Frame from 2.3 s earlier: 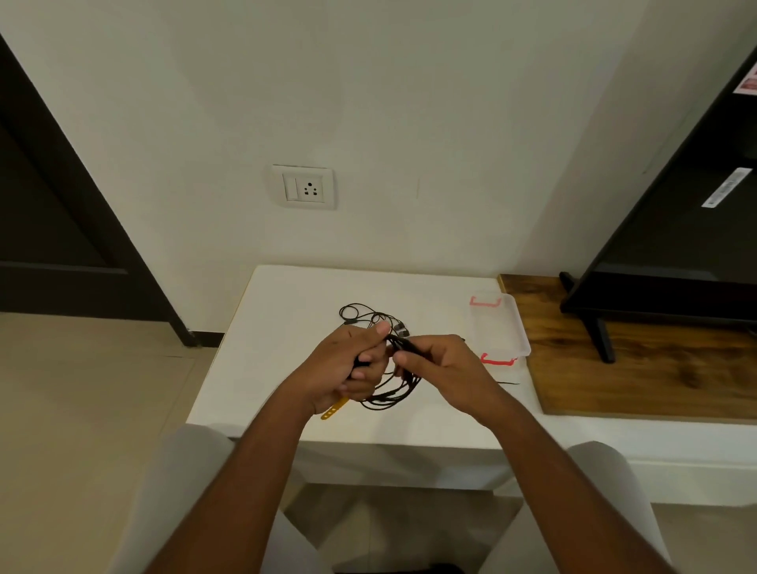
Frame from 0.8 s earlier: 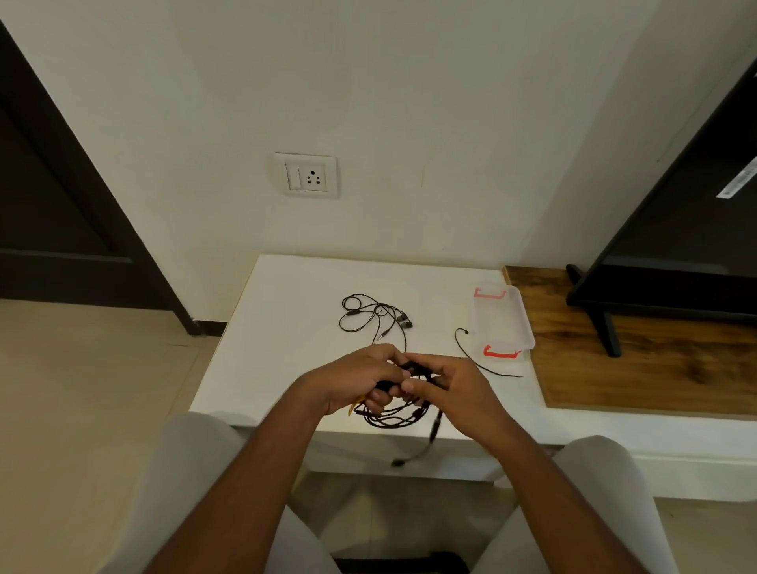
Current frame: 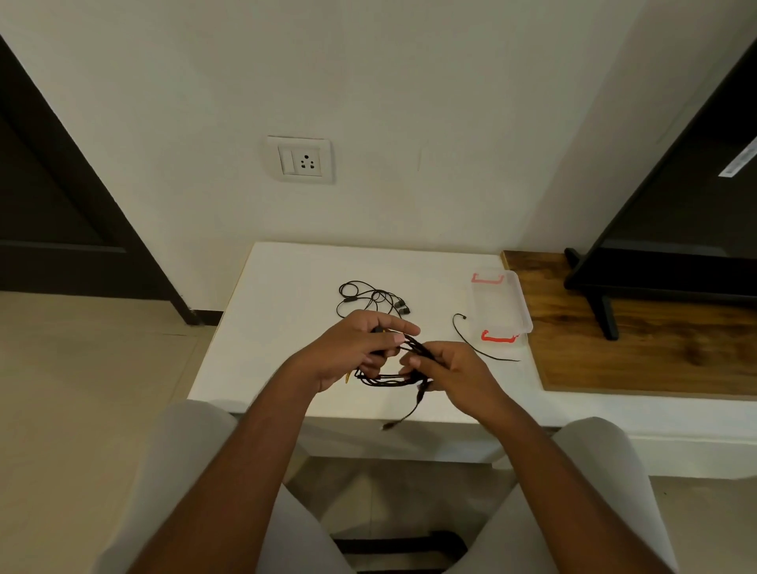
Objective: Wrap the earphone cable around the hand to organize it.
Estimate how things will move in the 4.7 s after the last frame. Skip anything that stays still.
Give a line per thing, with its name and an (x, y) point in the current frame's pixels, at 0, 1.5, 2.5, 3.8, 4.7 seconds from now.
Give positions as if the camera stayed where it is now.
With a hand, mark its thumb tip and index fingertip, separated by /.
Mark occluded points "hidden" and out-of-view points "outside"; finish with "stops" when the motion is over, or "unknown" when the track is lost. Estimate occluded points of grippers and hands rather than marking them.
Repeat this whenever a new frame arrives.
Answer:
black earphones with orange strap: (395, 363) (407, 325) (388, 386) (383, 393) (412, 359)
left hand: (400, 338)/(417, 334) (395, 299)/(415, 308) (404, 309)/(402, 350) (362, 296)/(373, 363) (409, 330)/(421, 321)
right hand: (412, 360)/(403, 363) (426, 336)/(429, 328) (381, 378)/(405, 322) (364, 399)/(354, 389) (423, 329)/(420, 330)

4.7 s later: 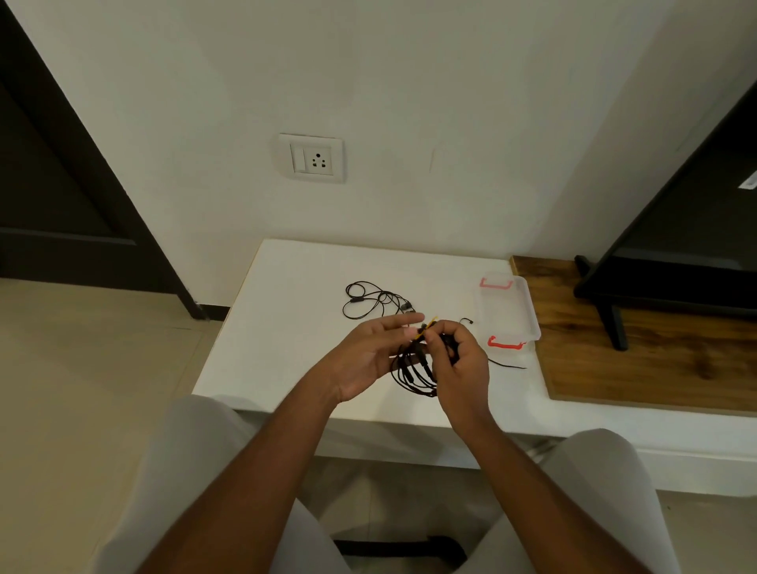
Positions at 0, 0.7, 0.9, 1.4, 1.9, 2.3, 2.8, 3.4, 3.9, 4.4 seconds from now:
black earphones with orange strap: (419, 363) (424, 364) (416, 369) (406, 346) (388, 324) (398, 331) (399, 340) (386, 359) (393, 360) (387, 365)
left hand: (418, 333)/(429, 325) (416, 341)/(427, 324) (410, 342)/(419, 321) (390, 322)/(404, 303) (364, 305)/(372, 285) (378, 307)/(391, 285) (382, 311)/(397, 288) (379, 325)/(396, 311) (384, 331)/(401, 320) (385, 336)/(406, 330)
right hand: (431, 333)/(428, 334) (429, 347)/(448, 310) (432, 345)/(438, 329) (458, 337)/(459, 318) (470, 328)/(471, 322) (424, 376)/(432, 336) (394, 384)/(387, 388) (435, 365)/(427, 358) (424, 363)/(426, 347) (430, 406)/(420, 381)

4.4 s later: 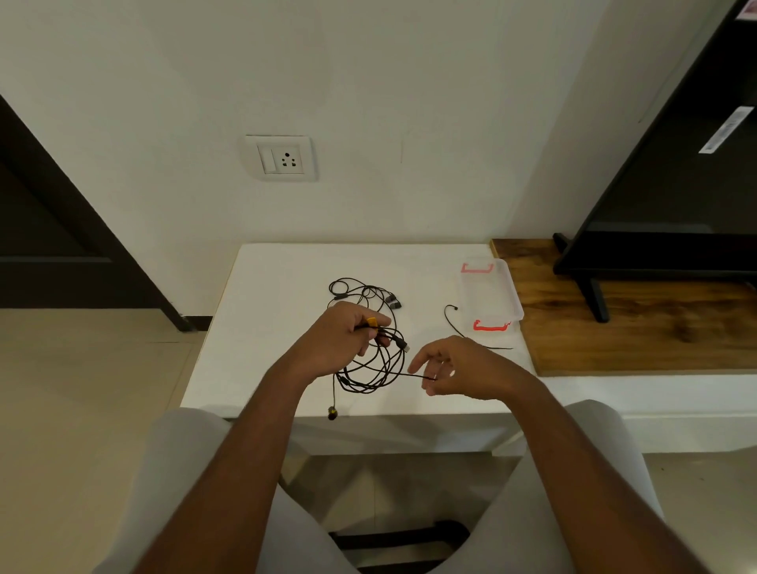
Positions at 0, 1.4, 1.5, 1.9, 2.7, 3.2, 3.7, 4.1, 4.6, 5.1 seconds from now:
black earphones with orange strap: (371, 359) (353, 357) (352, 362) (366, 369) (377, 378) (380, 378) (382, 369) (392, 366) (399, 360) (390, 354)
left hand: (367, 330)/(388, 322) (347, 327)/(369, 314) (350, 332)/(371, 318) (367, 338)/(388, 320) (379, 340)/(358, 294) (389, 347)/(385, 348) (394, 333)/(390, 348) (396, 349)/(395, 352) (396, 333)/(408, 318) (392, 322)/(397, 313)
right hand: (418, 395)/(406, 371) (396, 372)/(394, 361) (394, 373)/(395, 353) (386, 365)/(393, 340) (382, 344)/(378, 329) (390, 345)/(382, 336) (398, 343)/(389, 331) (404, 341)/(397, 337) (411, 345)/(400, 354) (411, 343)/(400, 343)

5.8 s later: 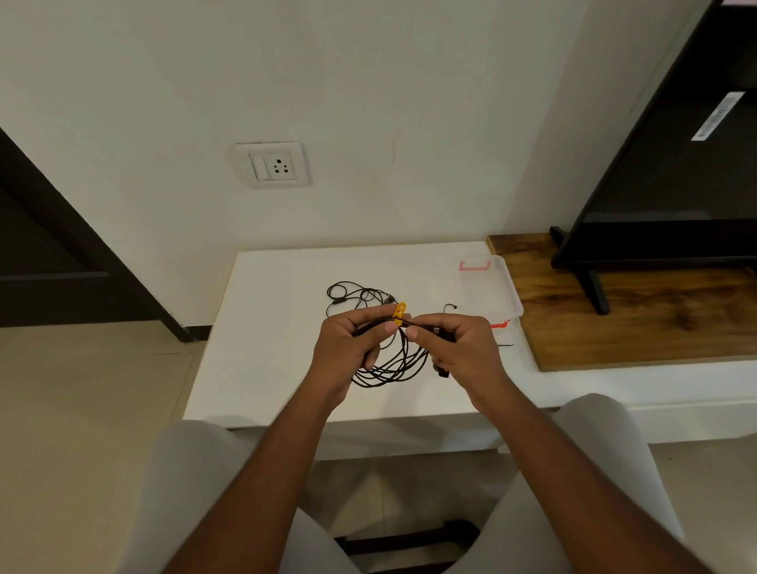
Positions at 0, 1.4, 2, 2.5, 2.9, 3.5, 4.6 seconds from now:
left hand: (391, 326)/(397, 308) (406, 341)/(414, 332) (400, 330)/(406, 330) (400, 329)/(405, 330) (402, 324)/(406, 328) (397, 323)/(400, 330) (399, 326)/(404, 314)
right hand: (411, 329)/(407, 320) (437, 316)/(423, 321) (414, 327)/(413, 305) (416, 325)/(409, 316) (419, 320)/(411, 315) (409, 327)/(405, 318) (413, 327)/(409, 313)

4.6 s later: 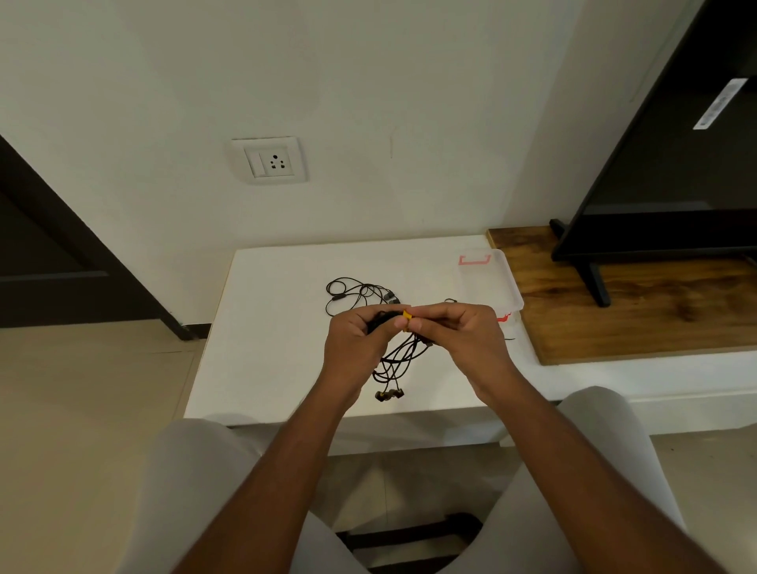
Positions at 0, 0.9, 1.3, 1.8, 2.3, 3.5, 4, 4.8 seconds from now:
left hand: (399, 322)/(403, 310) (403, 319)/(410, 308) (399, 318)/(408, 306) (399, 313)/(401, 303) (390, 311)/(394, 305) (408, 317)/(408, 316) (413, 321)/(415, 318) (410, 306)/(411, 295)
right hand: (412, 323)/(408, 308) (419, 311)/(415, 307) (426, 301)/(416, 306) (416, 315)/(415, 307) (406, 316)/(410, 306) (420, 306)/(419, 304) (435, 294)/(430, 293) (423, 296)/(422, 292)

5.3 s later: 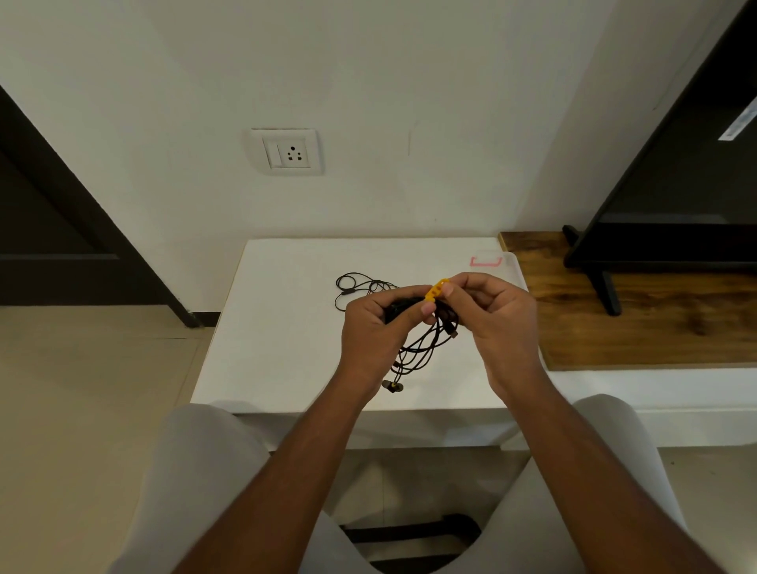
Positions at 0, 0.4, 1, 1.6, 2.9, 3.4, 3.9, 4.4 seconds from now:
black earphones with orange strap: (420, 335) (412, 337) (414, 323) (381, 304) (393, 348) (400, 356) (415, 364) (428, 356)
left hand: (427, 306)/(431, 289) (427, 300)/(427, 300) (406, 290)/(417, 282) (359, 282)/(375, 273) (382, 315)/(400, 312) (392, 324)/(407, 323) (406, 337)/(419, 341) (415, 326)/(429, 332)
right hand: (447, 288)/(444, 284) (432, 300)/(430, 299) (423, 303)/(422, 278) (414, 387)/(404, 379) (423, 341)/(419, 332) (411, 322)/(418, 313) (425, 327)/(425, 321) (441, 338)/(434, 331)

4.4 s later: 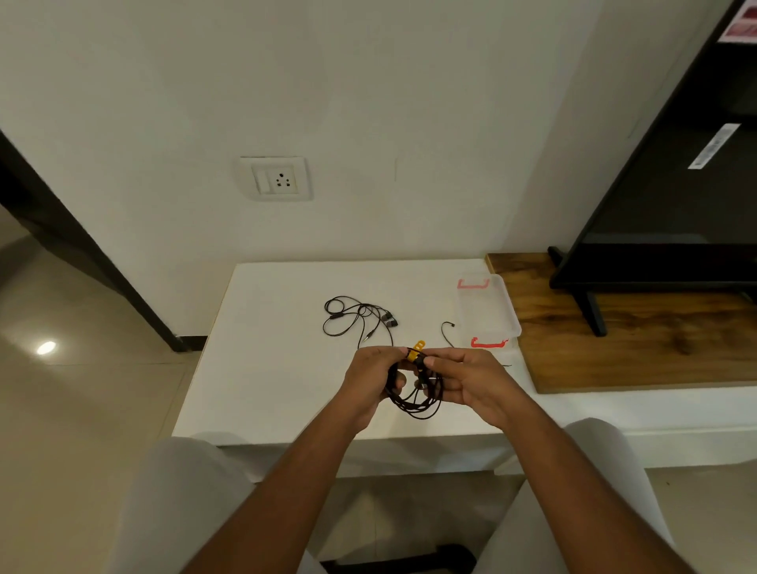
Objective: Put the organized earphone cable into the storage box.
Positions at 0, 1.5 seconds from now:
black earphones with orange strap: (415, 383) (484, 304)
left hand: (401, 352)/(416, 358) (462, 287)/(470, 283)
right hand: (427, 364)/(421, 358) (494, 286)/(494, 288)

